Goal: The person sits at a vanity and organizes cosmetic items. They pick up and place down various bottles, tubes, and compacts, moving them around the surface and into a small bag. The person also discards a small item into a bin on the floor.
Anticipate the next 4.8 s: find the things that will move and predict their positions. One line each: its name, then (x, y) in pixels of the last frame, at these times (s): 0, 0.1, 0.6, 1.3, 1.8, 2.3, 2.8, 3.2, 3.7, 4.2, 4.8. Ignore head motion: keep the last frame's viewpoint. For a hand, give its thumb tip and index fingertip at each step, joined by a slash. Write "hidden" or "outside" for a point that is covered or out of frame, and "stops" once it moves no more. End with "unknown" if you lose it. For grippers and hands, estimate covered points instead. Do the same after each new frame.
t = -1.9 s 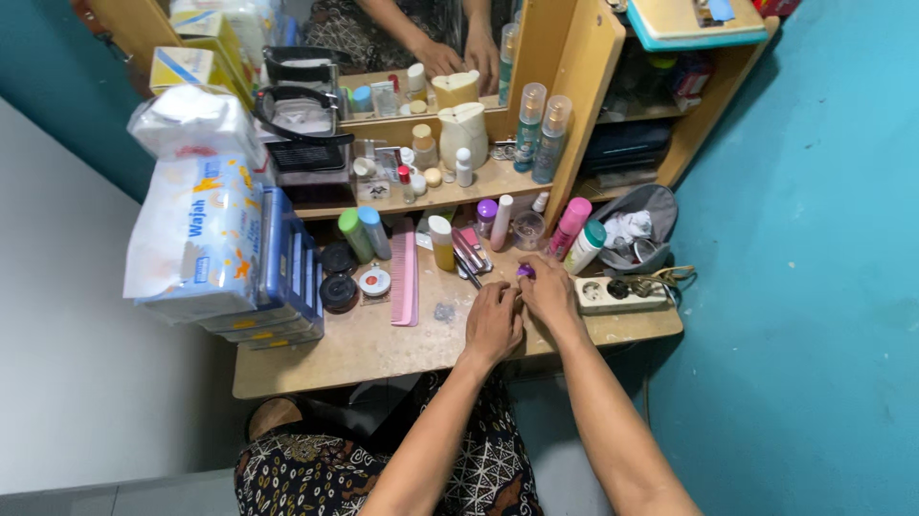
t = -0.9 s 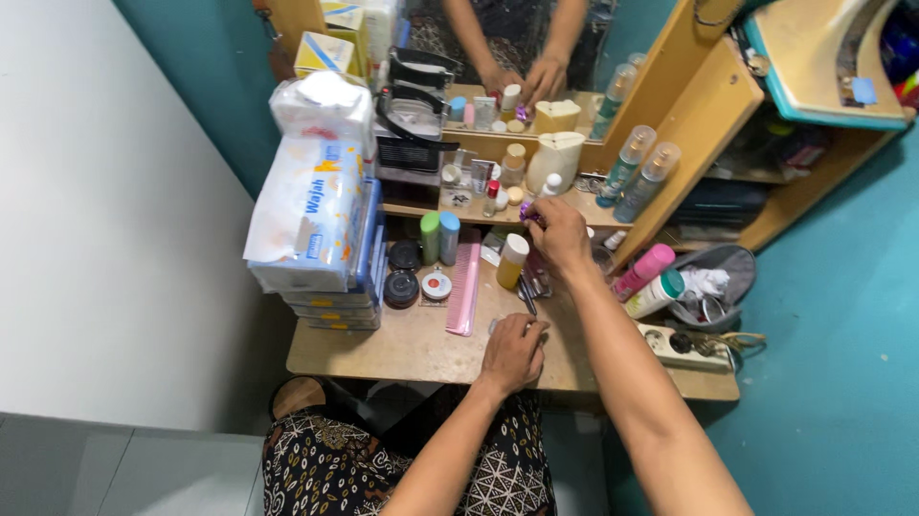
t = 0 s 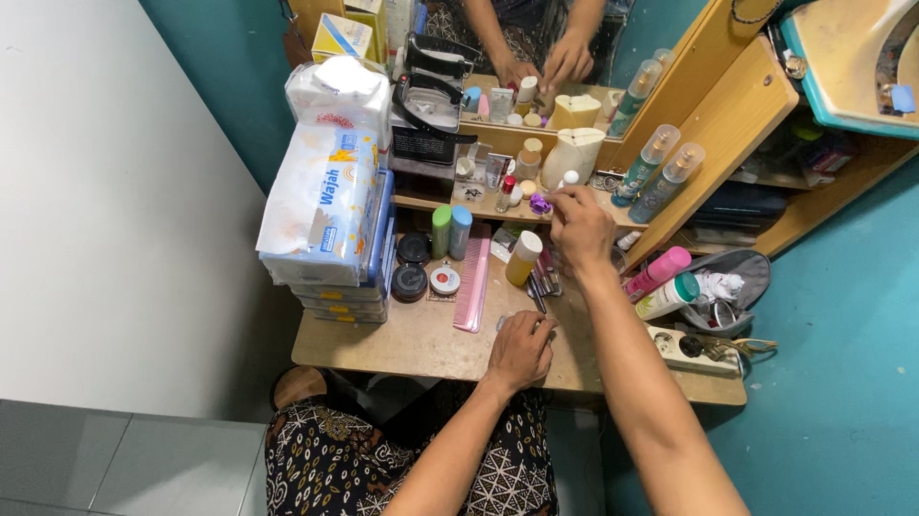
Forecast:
pink comb: (472, 278) (472, 278) (472, 278) (472, 278) (472, 278) (472, 278) (473, 283) (472, 301) (477, 263) (499, 269) (499, 269)
yellow bottle with white cap: (523, 258) (523, 258) (523, 258) (523, 258) (523, 258) (523, 258) (523, 258) (523, 258) (523, 258) (523, 258) (514, 279)
pink lip gloss tube: (548, 277) (548, 277) (548, 277) (548, 277) (548, 277) (548, 277) (548, 277) (548, 277) (548, 277) (573, 283) (606, 317)
left hand: (546, 343)/(554, 323) (545, 343)/(551, 324) (520, 325)/(520, 307) (519, 324)/(519, 304) (518, 323)/(518, 304) (488, 336)/(489, 317) (485, 341)/(483, 323) (485, 344)/(480, 329) (492, 343)/(487, 303) (514, 301)/(495, 262) (524, 287)/(509, 256)
right hand: (554, 207)/(547, 196) (564, 214)/(559, 203) (545, 322)/(556, 310) (539, 300)/(563, 288) (532, 287)/(544, 285) (508, 308)/(510, 294) (480, 264)/(489, 227) (468, 260)/(489, 233) (473, 283)/(489, 251) (577, 299)/(585, 281) (596, 326)/(609, 309)

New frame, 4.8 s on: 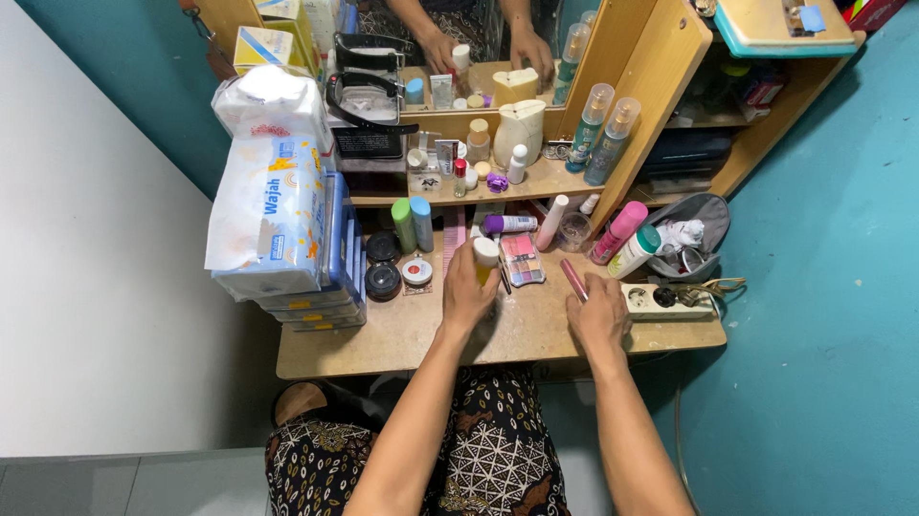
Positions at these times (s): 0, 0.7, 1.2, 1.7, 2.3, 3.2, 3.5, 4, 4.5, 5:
white bottle with purple cap: (508, 224) (499, 222) (565, 240) (560, 240) stops
pink lip gloss tube: (574, 281) (565, 283) (565, 283) (565, 282) (565, 282) (565, 292) (555, 294) (539, 278) (524, 247) (529, 250)
left hand: (496, 266)/(476, 237) (493, 271)/(469, 246) (494, 280)/(458, 246) (492, 283)/(455, 248) (503, 321)/(493, 301) (552, 309)/(544, 290) (551, 303)/(542, 284) (515, 300)/(512, 282) (502, 307)/(502, 295) (480, 292)/(465, 278)
right hand: (573, 294)/(583, 275) (497, 231)/(496, 209) (561, 243)/(586, 226) (551, 247)/(577, 222) (571, 297)/(581, 283) (575, 287)/(579, 277) (572, 291)/(571, 278) (545, 304)/(548, 301) (527, 265)/(540, 268) (492, 286)/(504, 285)

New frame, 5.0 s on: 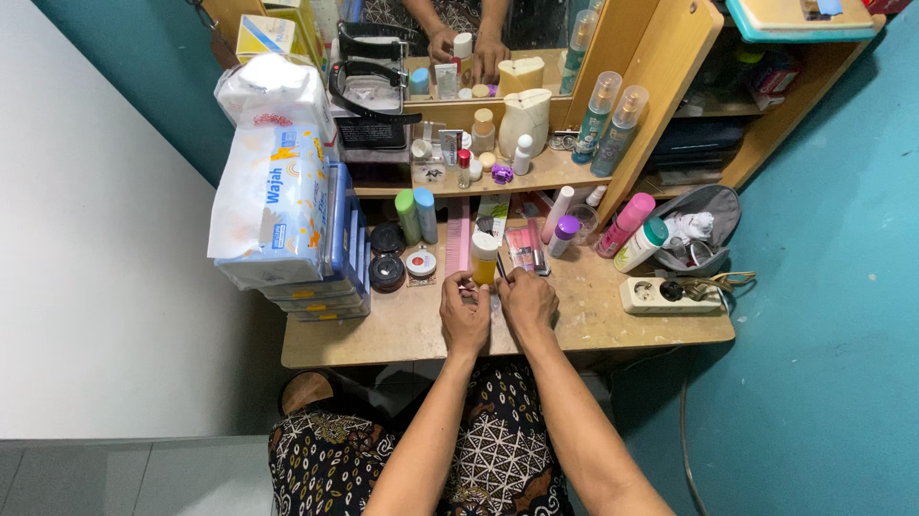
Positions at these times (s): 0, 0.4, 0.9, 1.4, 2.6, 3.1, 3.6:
yellow bottle with white cap: (484, 258) (484, 257) (484, 249) (553, 277) (609, 251) (601, 255) (606, 239)
black makeup brush: (501, 265) (521, 250) stops
left hand: (485, 286)/(470, 272) (488, 283)/(467, 266) (500, 266)/(476, 245) (549, 297)/(538, 247) (542, 313)/(539, 287) stops
right hand: (498, 280)/(510, 279) (522, 277)/(532, 277) (521, 275)/(535, 282) (536, 285)/(556, 265) (632, 256)/(632, 221) (606, 243)/(620, 222) (606, 232)/(631, 216)

